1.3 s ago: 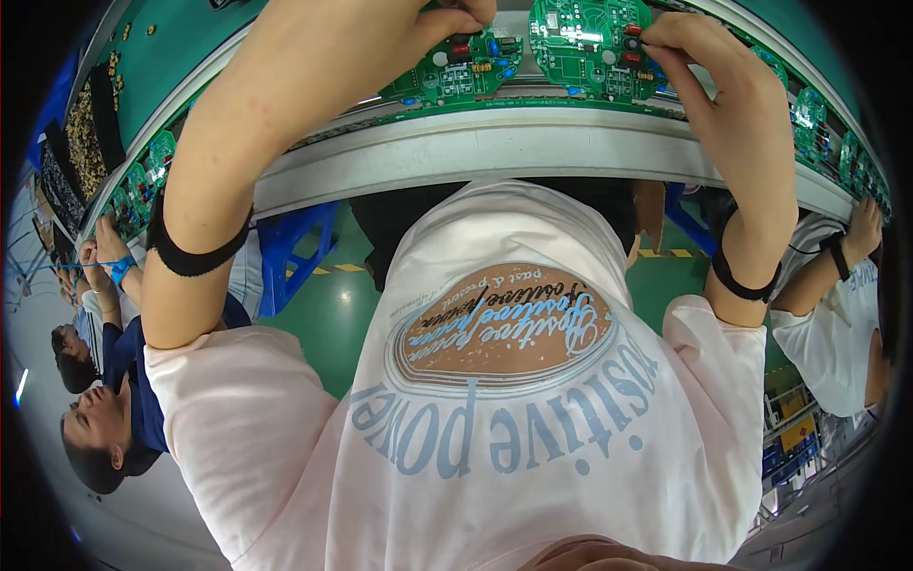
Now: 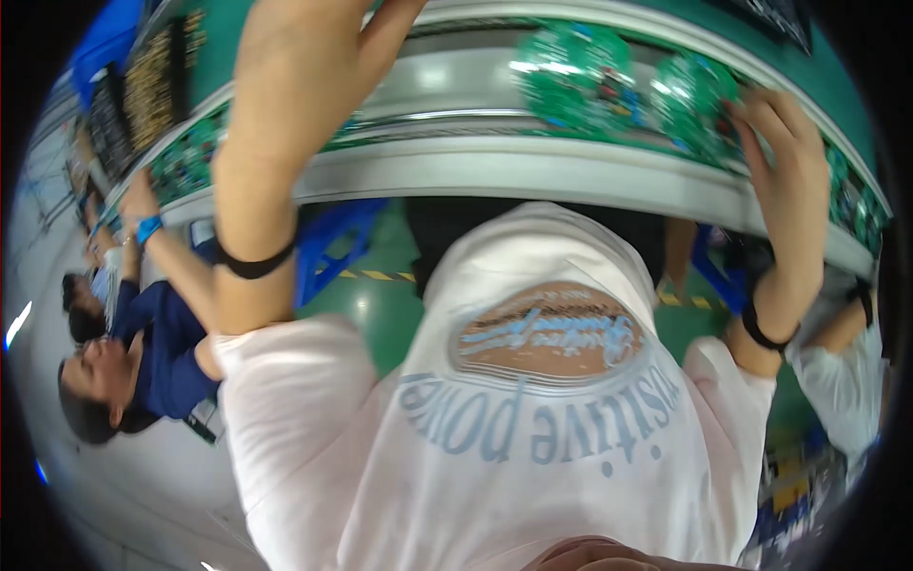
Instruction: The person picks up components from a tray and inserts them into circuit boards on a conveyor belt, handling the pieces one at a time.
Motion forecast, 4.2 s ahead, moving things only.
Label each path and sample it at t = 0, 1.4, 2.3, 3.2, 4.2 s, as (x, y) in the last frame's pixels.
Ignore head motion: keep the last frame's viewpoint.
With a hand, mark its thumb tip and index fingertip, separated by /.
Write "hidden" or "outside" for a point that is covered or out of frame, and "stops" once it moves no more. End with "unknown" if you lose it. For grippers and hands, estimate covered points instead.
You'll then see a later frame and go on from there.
green circuit board: (695, 100) (806, 160) stops
green circuit board: hidden (516, 76) (548, 93) (562, 80) (562, 80)
green circuit board: hidden (292, 112) (311, 115) (326, 122) (326, 122)
left hand: (434, 12)/outside (521, 161)/(509, 90) (316, 103)/(331, 87) outside outside

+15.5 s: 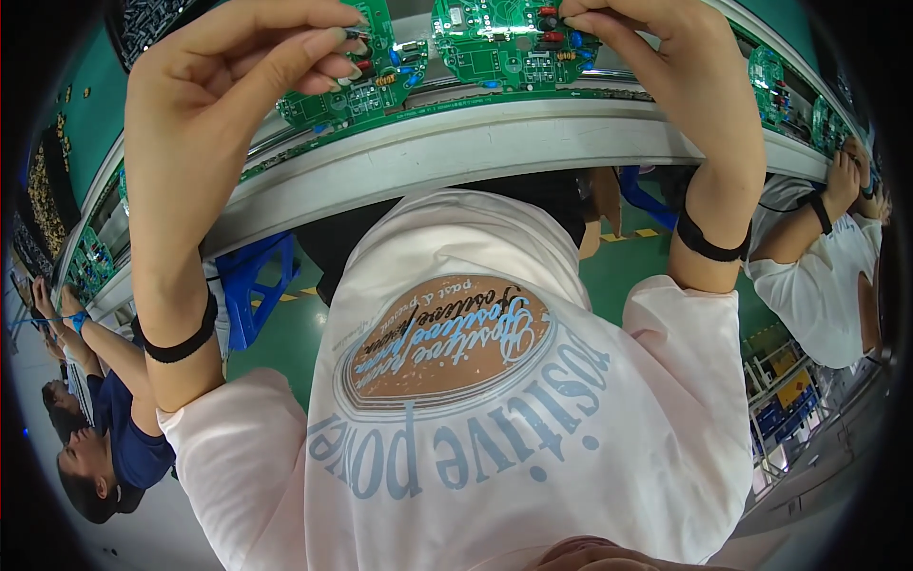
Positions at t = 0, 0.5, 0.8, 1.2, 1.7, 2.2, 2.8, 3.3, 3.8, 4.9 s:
left hand: (302, 50)/(335, 21) (334, 36)/(352, 18) (404, 25)/(410, 7) (368, 42)/(373, 24) (371, 41)/(375, 23) (373, 47)/(381, 26) (354, 36)/(376, 18) (361, 54)/(390, 31) (393, 49)/(418, 30) unknown
right hand: (557, 15)/outside (596, 33)/(592, 17) stops

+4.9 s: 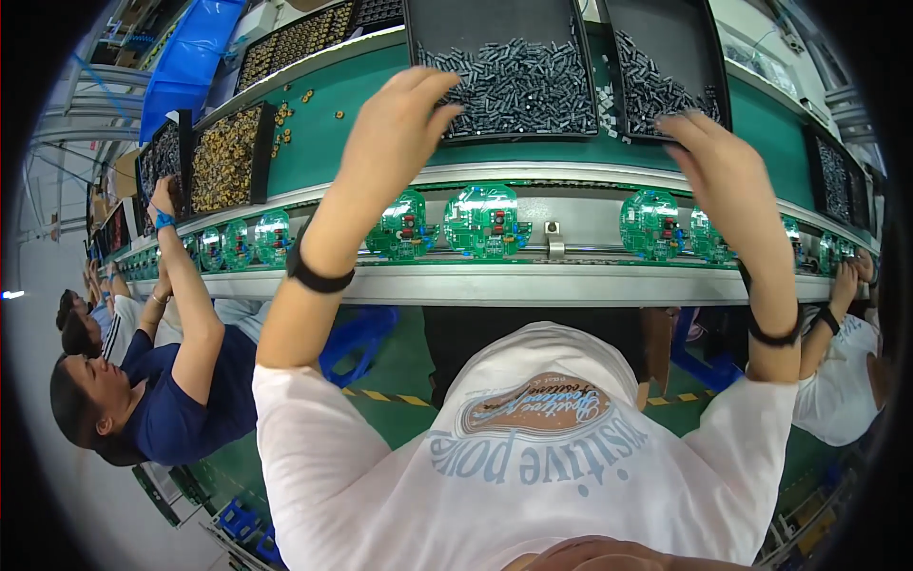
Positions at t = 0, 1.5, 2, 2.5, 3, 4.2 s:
left hand: (459, 107)/(457, 79) (413, 212)/(413, 203) (426, 193)/(425, 185) (426, 185)/(438, 182) (415, 181)/(432, 178) (445, 187)/(444, 183)
right hand: (678, 151)/(665, 125) (563, 185)/(546, 177) (551, 190)/(545, 180) (555, 190)/(551, 180) (551, 191)/(545, 181) (586, 136)/(581, 121)

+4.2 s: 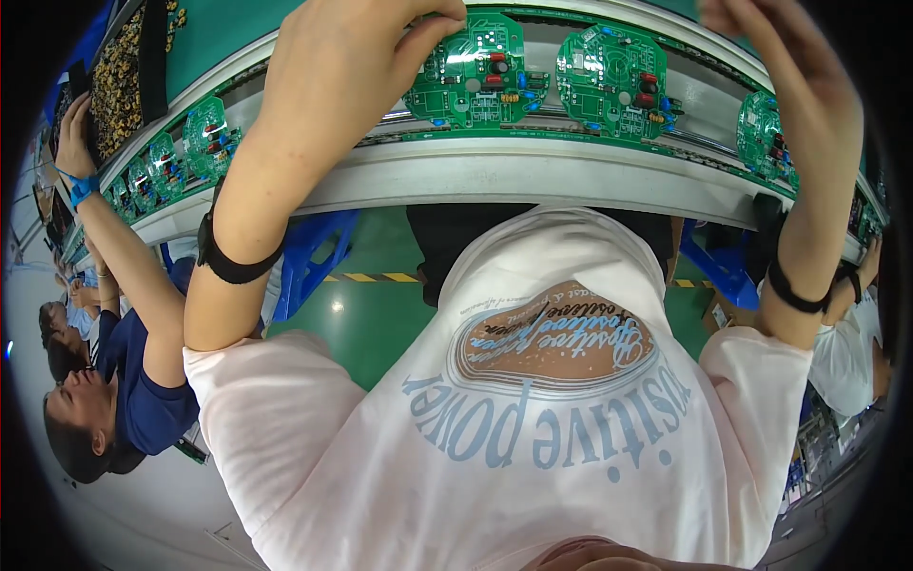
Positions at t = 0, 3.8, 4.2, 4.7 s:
left hand: (462, 19)/(459, 11) (476, 89)/(488, 70) (466, 115)/(471, 96) (473, 124)/(470, 109)

